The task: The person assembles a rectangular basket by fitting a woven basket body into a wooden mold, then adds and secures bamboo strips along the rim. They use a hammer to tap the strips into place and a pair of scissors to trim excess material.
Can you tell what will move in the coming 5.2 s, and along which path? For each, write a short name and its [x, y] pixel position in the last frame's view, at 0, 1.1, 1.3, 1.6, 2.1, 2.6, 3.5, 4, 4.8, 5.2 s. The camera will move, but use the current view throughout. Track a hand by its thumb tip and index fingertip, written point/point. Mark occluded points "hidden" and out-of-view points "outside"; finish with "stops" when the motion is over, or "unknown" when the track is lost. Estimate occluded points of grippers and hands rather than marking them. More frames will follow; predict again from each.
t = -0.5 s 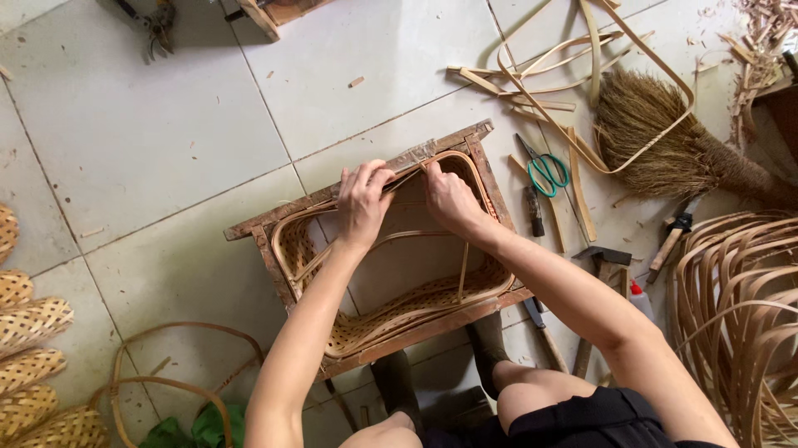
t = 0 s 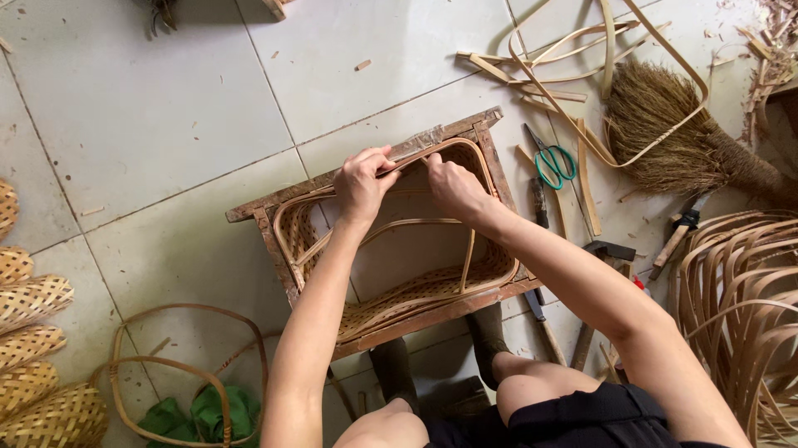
flat bamboo strip: [586, 178] [586, 178] [586, 178] [587, 184] [609, 199] [428, 247] [430, 245] [432, 249] [428, 247] [422, 229]
thin bamboo strip: [471, 236] [448, 198] stops
left hand: [395, 173]/[388, 168] [430, 329]/[408, 302] [426, 331]/[411, 302] [427, 329]/[413, 305] [426, 328]/[413, 306] [429, 329]/[411, 310] [372, 181]/[370, 165] [376, 170]/[373, 159] [372, 170]/[370, 164] [351, 180]/[342, 169]
right hand: [436, 171]/[438, 167] [443, 218]/[435, 203] [552, 184]/[551, 179] [589, 221]/[605, 218] [683, 143]/[666, 140] [418, 164]/[415, 170] [404, 182]/[408, 169] [401, 179]/[402, 162] [393, 186]/[391, 170] [372, 178]/[367, 144]

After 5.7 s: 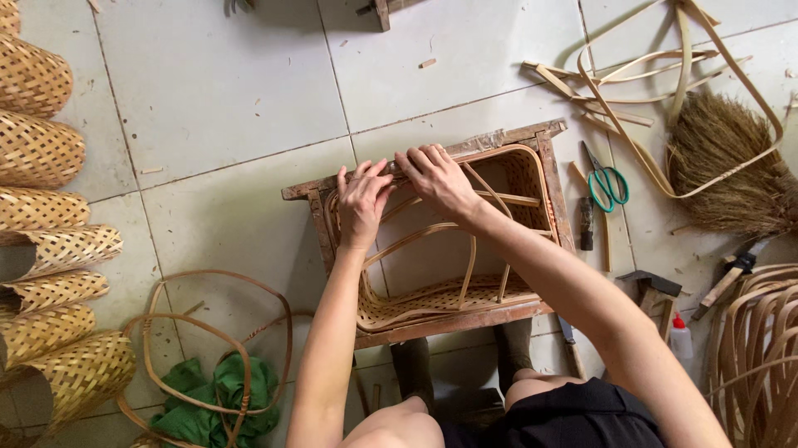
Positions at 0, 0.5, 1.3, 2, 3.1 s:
left hand: [392, 183]/[389, 175] [390, 181]/[387, 172] [386, 186]/[389, 173] [391, 182]/[392, 174] [435, 352]/[422, 324]
right hand: [409, 174]/[389, 140] [403, 175]/[383, 140] [400, 182]/[387, 150] [413, 172]/[395, 140] [579, 142]/[585, 139]

